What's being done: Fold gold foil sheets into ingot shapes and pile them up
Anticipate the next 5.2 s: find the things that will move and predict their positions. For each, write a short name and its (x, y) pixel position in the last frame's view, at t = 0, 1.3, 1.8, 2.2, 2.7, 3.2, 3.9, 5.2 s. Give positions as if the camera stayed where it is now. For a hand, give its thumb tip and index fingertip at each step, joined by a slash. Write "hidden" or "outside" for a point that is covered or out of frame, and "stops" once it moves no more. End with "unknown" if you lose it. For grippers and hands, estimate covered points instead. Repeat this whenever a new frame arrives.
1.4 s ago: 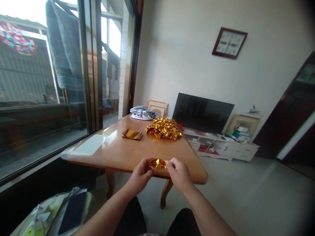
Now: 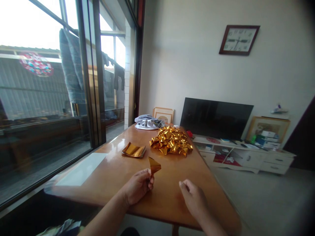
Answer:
folded gold foil ingot: (154, 167) (169, 170) (167, 167) (167, 161) (169, 162) (173, 168) (174, 164) (173, 164)
left hand: (152, 173)/(152, 175) (163, 170)/(162, 174) (160, 169)/(160, 172) (161, 162)/(160, 166) (164, 160)/(162, 163) (167, 159)/(165, 162) (169, 163)/(168, 162) (176, 170)/(173, 164)
right hand: (181, 183)/(185, 193) (184, 159)/(184, 166) (180, 161)/(183, 169) (180, 163)/(179, 165) (177, 162)/(176, 158) (178, 159)/(176, 165) (181, 160)/(178, 161) (179, 159)/(176, 164)

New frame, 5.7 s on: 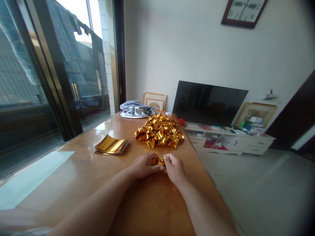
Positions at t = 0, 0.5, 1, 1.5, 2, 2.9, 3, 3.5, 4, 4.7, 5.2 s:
left hand: (163, 169)/(159, 163) (162, 167)/(159, 162) (154, 159)/(152, 162) (154, 162)/(153, 162) (155, 158)/(153, 159) (155, 158)/(154, 161) (156, 158)/(154, 161) (154, 160)/(153, 162) (155, 160)/(154, 163) (157, 155)/(153, 159) (156, 156)/(153, 158)
right hand: (165, 156)/(163, 161) (166, 156)/(164, 161) (167, 157)/(164, 159) (165, 158)/(163, 160) (163, 158)/(165, 165) (164, 161)/(165, 166) (164, 160)/(165, 165) (164, 163)/(166, 168) stops

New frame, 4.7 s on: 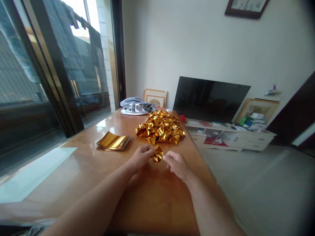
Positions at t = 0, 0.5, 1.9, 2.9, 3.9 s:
left hand: (158, 151)/(154, 154) (157, 152)/(154, 154) (157, 155)/(155, 158) (159, 158)/(156, 160) (158, 160)/(157, 163)
right hand: (165, 156)/(168, 163) (166, 158)/(168, 164) (166, 156)/(168, 162) (165, 159)/(167, 163) (165, 153)/(165, 154)

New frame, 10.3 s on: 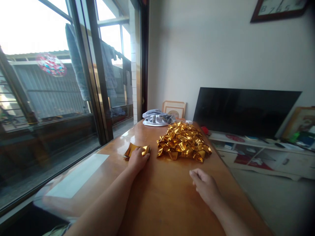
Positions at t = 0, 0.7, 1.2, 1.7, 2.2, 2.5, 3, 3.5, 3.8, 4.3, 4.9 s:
gold foil sheet with white back: (138, 150) (138, 150) (137, 150) (138, 149) (146, 142) (160, 148) (181, 177) (184, 182) (185, 180) (184, 177) (182, 174)
left hand: (149, 154)/(146, 152) (146, 154)/(145, 157) (145, 151)/(143, 156) (142, 150)/(140, 152) (143, 142)/(142, 145) (151, 143)/(150, 145) (171, 159)/(168, 162) (181, 184)/(177, 177) (180, 198)/(181, 188) (180, 190)/(179, 193) (180, 187)/(179, 190)
right hand: (192, 172)/(194, 181) (192, 172)/(194, 181) (193, 172)/(195, 180) (193, 171)/(195, 180) (192, 171)/(193, 179) (190, 171)/(190, 177) (190, 172)/(188, 164) (190, 177)/(188, 172) (192, 177)/(190, 174) (194, 175)/(193, 176) (191, 189)/(190, 189)

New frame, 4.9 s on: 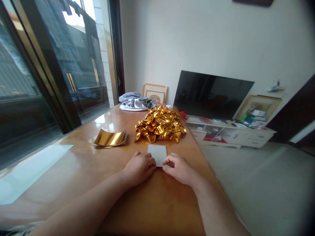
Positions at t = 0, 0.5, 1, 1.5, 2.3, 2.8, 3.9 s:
left hand: (155, 167)/(154, 170) (151, 164)/(153, 165) (147, 162)/(151, 161) (150, 164)/(151, 163) (148, 164)/(151, 162) (147, 164)/(157, 164) (152, 166)/(161, 168)
right hand: (166, 167)/(164, 167) (166, 163)/(169, 170) (166, 165)/(168, 168) (166, 165)/(168, 168) (166, 164)/(169, 168) (167, 164)/(169, 167) (168, 174)/(165, 174)

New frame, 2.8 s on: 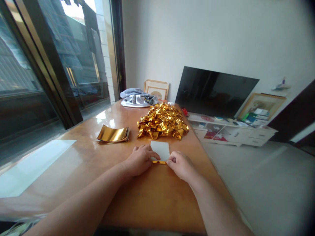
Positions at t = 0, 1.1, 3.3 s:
right hand: (169, 161)/(171, 163) (171, 170)/(167, 170) (154, 163)/(152, 157)

